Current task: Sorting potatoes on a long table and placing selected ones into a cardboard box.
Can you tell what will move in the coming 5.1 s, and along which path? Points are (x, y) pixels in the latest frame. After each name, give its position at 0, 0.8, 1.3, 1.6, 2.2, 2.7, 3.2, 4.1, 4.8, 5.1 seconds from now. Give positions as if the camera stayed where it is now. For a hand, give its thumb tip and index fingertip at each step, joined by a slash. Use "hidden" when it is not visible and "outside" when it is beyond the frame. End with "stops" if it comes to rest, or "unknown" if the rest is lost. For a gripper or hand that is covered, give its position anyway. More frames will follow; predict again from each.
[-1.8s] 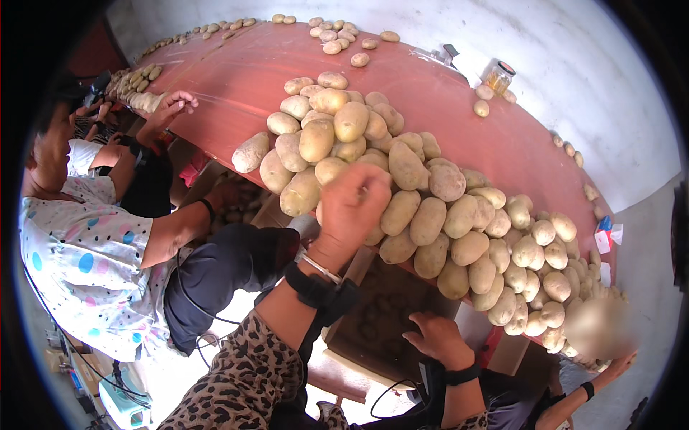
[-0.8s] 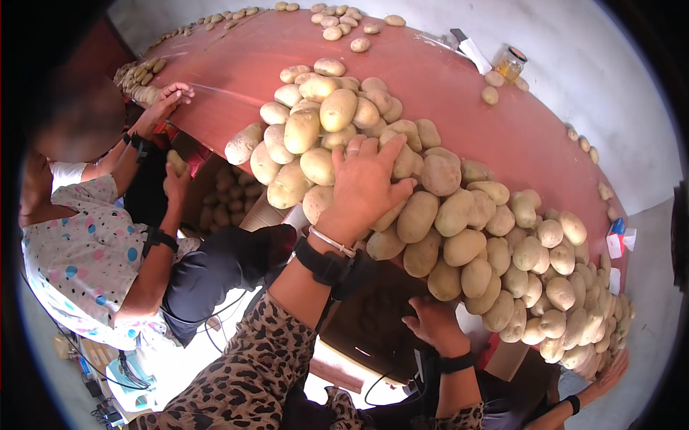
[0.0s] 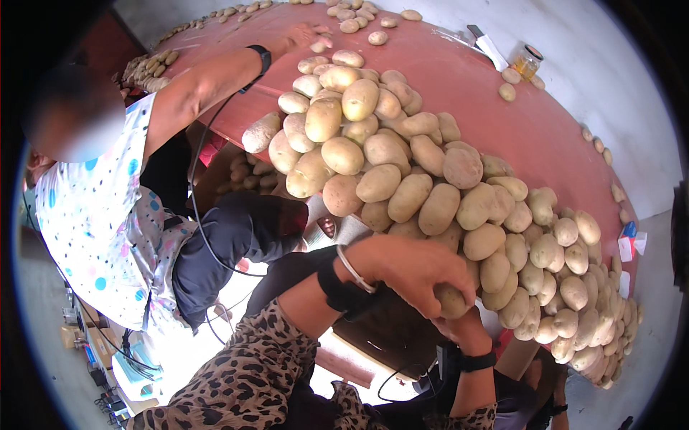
yellow oval potato: (324, 118) (331, 107) (367, 118) (409, 179) hidden hidden hidden hidden hidden hidden
left hand: (437, 312)/(471, 298) (345, 119)/(329, 96) (377, 126)/(373, 98) (421, 202)/(443, 169) (421, 332)/(436, 324) (372, 106)/(368, 95) (366, 107)/(350, 83) (441, 278)/(457, 267) (446, 183)/(453, 165) (461, 194)/(473, 161)

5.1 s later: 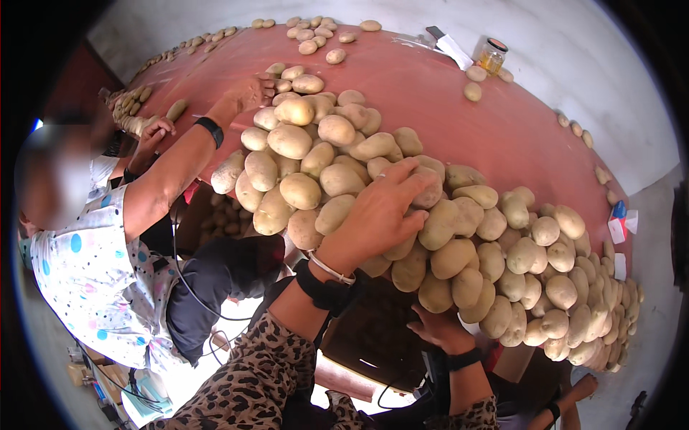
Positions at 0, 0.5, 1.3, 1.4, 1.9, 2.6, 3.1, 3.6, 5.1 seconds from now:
round pinkish potato: (424, 186) (423, 210) hidden hidden hidden hidden hidden hidden hidden
oblong tan potato: (399, 245) (399, 245) (399, 245) (399, 231) (402, 225) (399, 234) (395, 296) hidden hidden
left hand: (422, 214)/(431, 178) (417, 222)/(434, 181) (401, 232)/(407, 200) (404, 242)/(409, 206) (406, 245)/(412, 198) (393, 241)/(399, 194) (389, 304)/(410, 269) (422, 273)/(424, 261) (424, 272)/(429, 264)
right hand: (409, 330)/(411, 301) (409, 332)/(412, 299) (410, 331)/(416, 311) (408, 332)/(416, 315) (409, 330)/(416, 313) (399, 335)/(407, 320) (398, 343)/(405, 330) (405, 348)/(413, 334) (410, 348)/(417, 332)

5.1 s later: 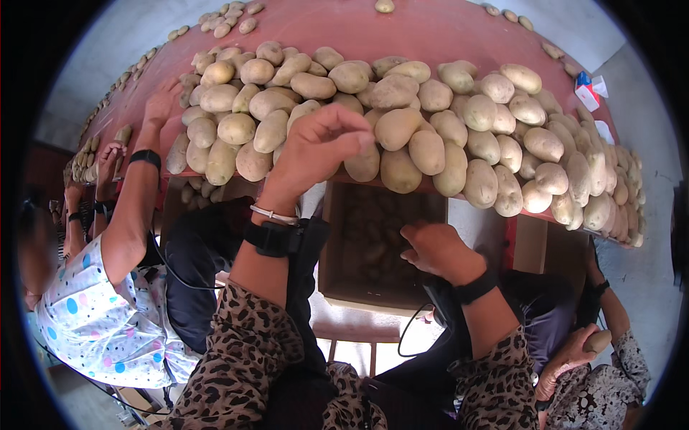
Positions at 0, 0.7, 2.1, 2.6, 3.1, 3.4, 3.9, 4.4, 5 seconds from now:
oval tan potato: (426, 152) (426, 152) (428, 154) (403, 228) hidden hidden hidden hidden hidden
rough pale potato: (393, 91) (393, 91) (393, 91) (393, 91) (393, 91) (393, 91) (396, 90) (404, 94) (384, 253)
left hand: (369, 145)/(373, 136) (379, 134)/(382, 103) (433, 174)/(436, 131) (405, 203)/(422, 179) (375, 129)/(376, 118) (373, 114)/(376, 98) (389, 112)/(387, 86) (384, 101)/(391, 81) (393, 198)/(409, 189)
right hand: (408, 258)/(409, 238) (409, 255)/(410, 234) (406, 257)/(407, 238) (411, 259)/(412, 238) (397, 259)/(399, 239) (394, 256)/(395, 238) (397, 256)/(400, 239) (407, 253)/(408, 234) (413, 252)/(414, 231)

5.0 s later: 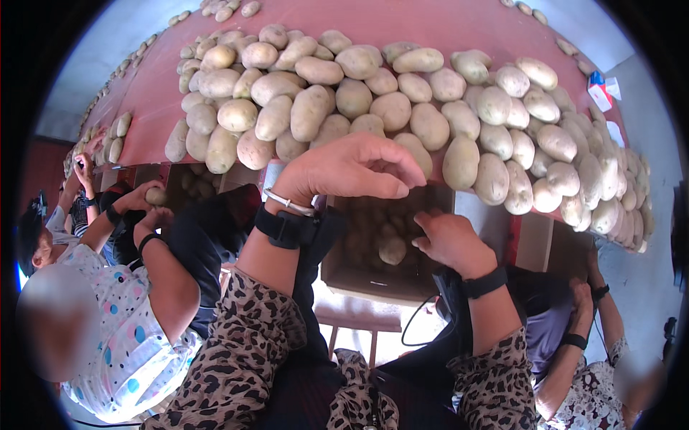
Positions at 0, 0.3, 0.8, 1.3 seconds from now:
left hand: (402, 192)/(419, 183) (365, 91)/(370, 85) (352, 69)/(347, 50) (365, 80)/(350, 47)

